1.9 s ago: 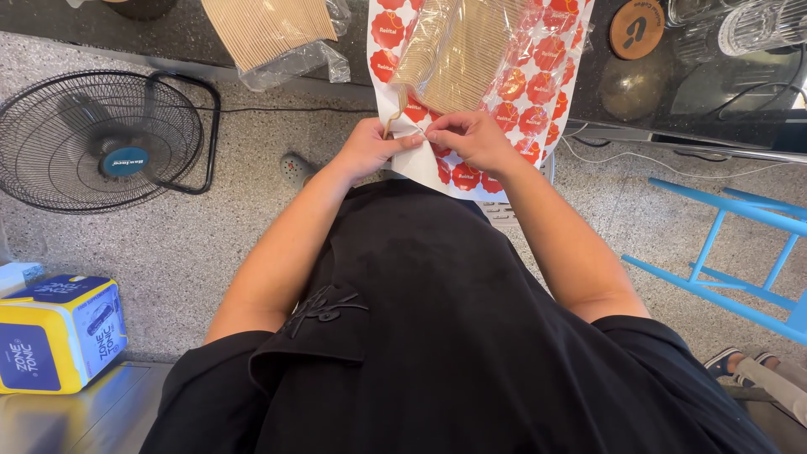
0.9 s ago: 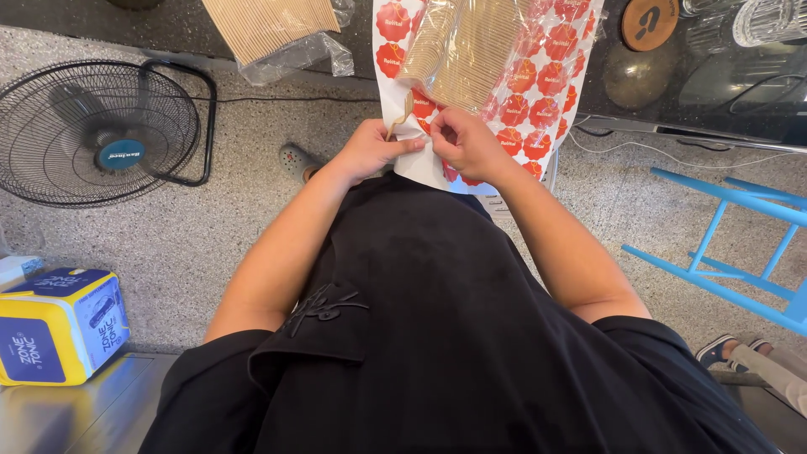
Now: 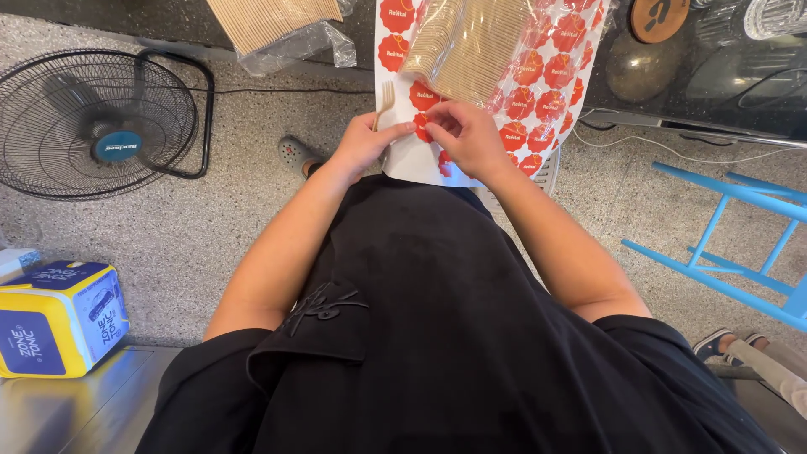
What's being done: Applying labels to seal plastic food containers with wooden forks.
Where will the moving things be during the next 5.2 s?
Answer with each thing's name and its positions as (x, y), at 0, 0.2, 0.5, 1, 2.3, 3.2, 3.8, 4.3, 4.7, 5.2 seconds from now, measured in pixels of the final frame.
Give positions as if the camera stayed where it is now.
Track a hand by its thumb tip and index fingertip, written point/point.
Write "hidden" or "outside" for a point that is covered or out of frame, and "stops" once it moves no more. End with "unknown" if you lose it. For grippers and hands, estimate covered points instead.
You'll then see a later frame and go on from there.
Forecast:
white sheet of red stickers: (484, 73) (484, 74) (482, 76) (482, 78) (479, 46) stops
wooden fork: (381, 111) (378, 106) (382, 102) (387, 99) (355, 135) (116, 133) outside outside outside outside
red scalloped sticker: (426, 126) (424, 125) (421, 124) (426, 117) (388, 156) (110, 167) outside outside outside outside
left hand: (409, 128)/(409, 124) (405, 119)/(405, 120) (406, 122)/(405, 124) (417, 116)/(413, 119) (372, 151)/(380, 159) (125, 150)/(146, 155) outside outside outside outside
right hand: (430, 129)/(431, 117) (424, 131)/(426, 117) (422, 132)/(420, 119) (431, 124)/(422, 119) (413, 159)/(404, 157) (175, 141)/(176, 139) outside outside outside outside

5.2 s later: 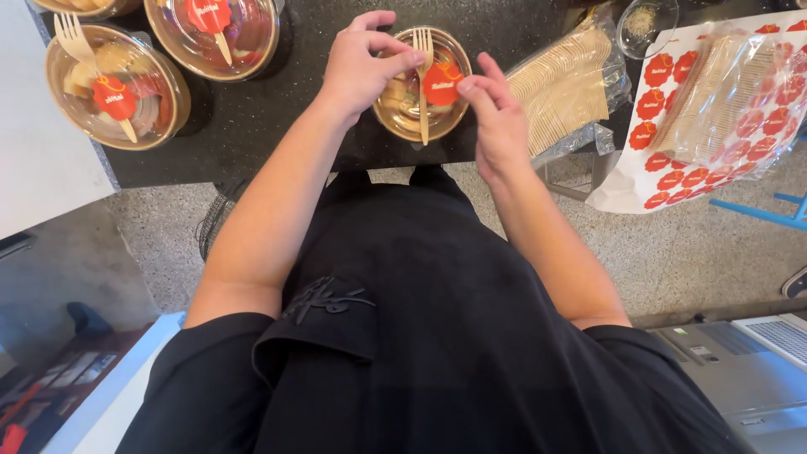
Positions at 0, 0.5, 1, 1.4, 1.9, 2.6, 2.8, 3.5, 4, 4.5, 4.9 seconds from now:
red scalloped sticker: (441, 84) (423, 87) (422, 88) (422, 90) (419, 91) (427, 89) (419, 86) stops
right hand: (467, 86)/(462, 84) (443, 90)/(437, 89) (440, 90)/(437, 91) (437, 93)/(438, 96) (421, 93)/(439, 99) (460, 92)/(452, 85) (476, 91)/(472, 78) (409, 125)/(430, 79) (403, 130)/(429, 78) (400, 125)/(426, 72) (392, 131)/(413, 77)

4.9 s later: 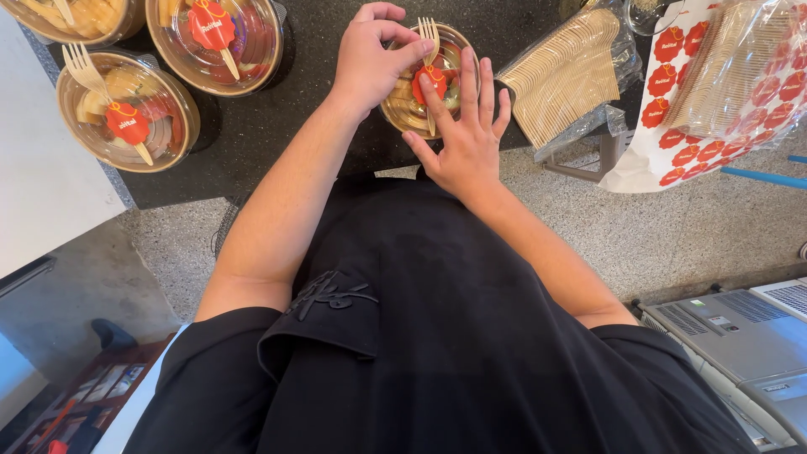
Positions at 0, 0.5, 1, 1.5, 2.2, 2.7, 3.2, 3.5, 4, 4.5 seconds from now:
left hand: (428, 46)/(417, 47) (429, 44)/(413, 48) (424, 41)/(409, 39) (428, 45)/(408, 36) (422, 95)/(398, 38) (422, 68)/(398, 38) (425, 94)/(395, 42) (420, 102)/(395, 38) (419, 81)/(393, 39) (419, 75)/(397, 45)
right hand: (405, 133)/(424, 77) (397, 134)/(418, 76) (394, 129)/(416, 70) (402, 139)/(434, 73) (416, 147)/(438, 83) (417, 135)/(435, 71) (433, 154)/(439, 101) (436, 155)/(439, 106) (433, 138)/(439, 86) (433, 136)/(438, 83)

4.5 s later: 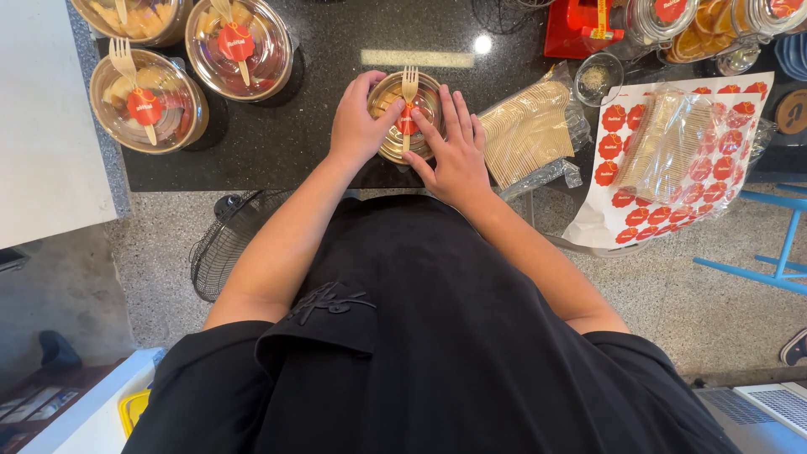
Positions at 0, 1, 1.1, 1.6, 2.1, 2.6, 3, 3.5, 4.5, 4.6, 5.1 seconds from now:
wooden fork: (409, 111) (409, 111) (409, 111) (390, 121) (353, 106) (346, 31) (344, 28) (344, 28) hidden hidden hidden
red scalloped sticker: (409, 119) (409, 119) (409, 119) (390, 126) (352, 110) (345, 36) (345, 36) (345, 36) hidden hidden hidden
lidded kraft bowl of fruit: (409, 116) (409, 116) (409, 116) (391, 124) (354, 109) (347, 37) (345, 52) stops
wooden fork: hidden hidden hidden hidden hidden hidden hidden hidden (602, 166) (606, 188) (578, 209)
left hand: (400, 104)/(384, 79) (400, 118)/(376, 78) (398, 119)/(374, 82) (370, 147)/(356, 128) (335, 133)/(309, 108) (338, 85)/(318, 64) (343, 101)/(320, 83) (420, 195)/(415, 193) (575, 206)/(583, 173) (599, 208)/(588, 183) (594, 230)/(575, 226)
right hand: (406, 155)/(413, 110) (414, 165)/(416, 127) (415, 165)/(420, 125) (428, 129)/(433, 109) (392, 113)/(396, 98) (380, 66)/(396, 26) (391, 83)/(410, 49) (521, 181)/(526, 172) (609, 196)/(616, 195) (613, 220)/(618, 219) (633, 245)/(639, 241)

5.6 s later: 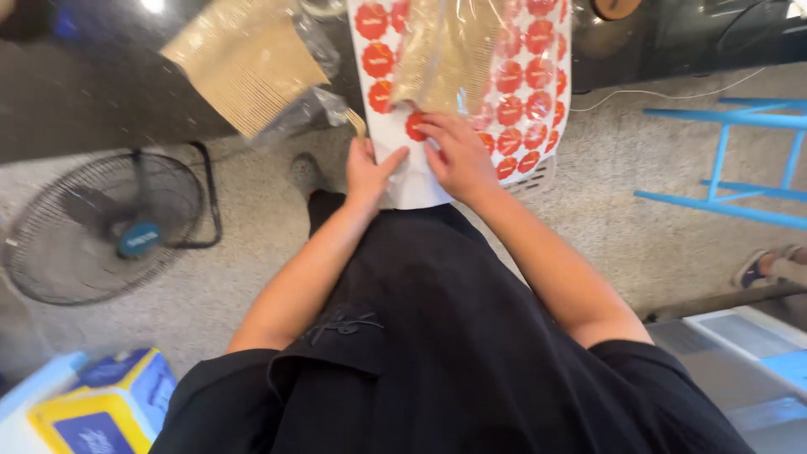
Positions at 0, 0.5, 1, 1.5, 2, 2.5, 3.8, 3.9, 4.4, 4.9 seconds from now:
white sheet of red stickers: (460, 82) (473, 76) (469, 75) (471, 73) (473, 73) (474, 75) (460, 71) stops
wooden fork: (361, 129) (370, 123) (381, 105) (388, 106) (387, 108) (380, 110) (442, 249) (445, 255) (558, 321) (681, 398)
red scalloped sticker: (417, 126) (427, 120) (430, 116) (426, 116) (427, 114) (432, 108) (478, 259) (469, 261) (542, 333) (660, 412)
left hand: (405, 145)/(381, 137) (415, 139)/(387, 140) (426, 124)/(393, 126) (427, 129)/(407, 108) (427, 131)/(408, 107) (422, 138)/(400, 119) (464, 242)/(454, 244) (465, 254)/(452, 256) (567, 333)/(555, 326) (670, 422)/(666, 407)
right hand: (428, 145)/(423, 125) (435, 140)/(428, 120) (442, 135)/(432, 126) (436, 123)/(432, 121) (434, 123)/(435, 122) (440, 117)/(441, 116) (495, 295)/(508, 276) (501, 301)/(513, 283) (562, 351)/(559, 349) (653, 423)/(649, 415)

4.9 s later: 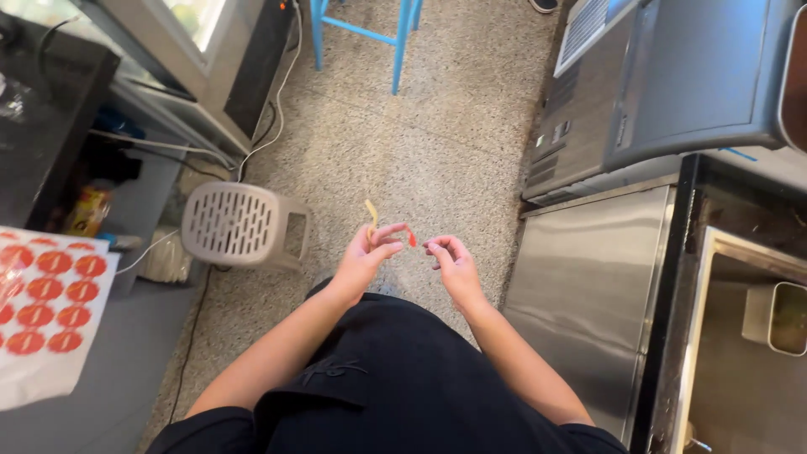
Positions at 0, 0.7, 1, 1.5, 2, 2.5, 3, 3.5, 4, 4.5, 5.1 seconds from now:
wooden fork: (373, 224) (445, 19) outside outside outside outside outside outside outside outside outside
red scalloped sticker: (412, 238) (475, 43) outside outside outside outside outside outside outside outside outside
left hand: (397, 246)/(386, 239) (463, 25)/(460, 37) outside outside outside outside outside outside outside outside outside
right hand: (434, 246)/(430, 244) (522, 86)/(516, 90) (561, 9)/(551, 16) outside outside outside outside outside outside outside outside

